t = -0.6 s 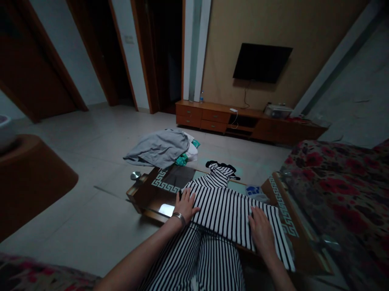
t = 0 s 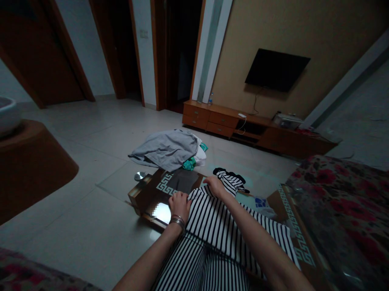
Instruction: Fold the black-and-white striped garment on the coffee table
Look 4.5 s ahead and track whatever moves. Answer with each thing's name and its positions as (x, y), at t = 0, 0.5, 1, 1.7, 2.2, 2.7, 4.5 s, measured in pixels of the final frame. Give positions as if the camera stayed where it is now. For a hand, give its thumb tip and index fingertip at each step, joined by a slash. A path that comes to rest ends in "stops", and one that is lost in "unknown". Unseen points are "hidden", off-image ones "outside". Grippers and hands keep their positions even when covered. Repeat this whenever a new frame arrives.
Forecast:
black-and-white striped garment: (222, 220) (215, 219) (215, 221) (216, 220) (224, 221) (223, 214) (232, 220)
left hand: (190, 200)/(189, 198) (189, 198)/(188, 199) (187, 198)/(186, 199) (185, 197)/(185, 198) (208, 203)/(210, 197) (213, 209)/(214, 198) (218, 216)/(217, 215)
right hand: (208, 183)/(203, 183) (195, 188)/(193, 187) (197, 187)/(196, 188) (198, 186)/(198, 186) (210, 180)/(205, 177) (225, 177)/(226, 173) (242, 233)/(236, 223)

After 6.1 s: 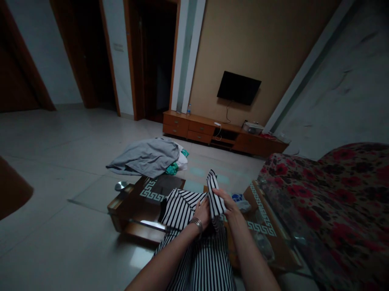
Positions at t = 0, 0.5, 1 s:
black-and-white striped garment: (193, 207) (179, 208) (178, 213)

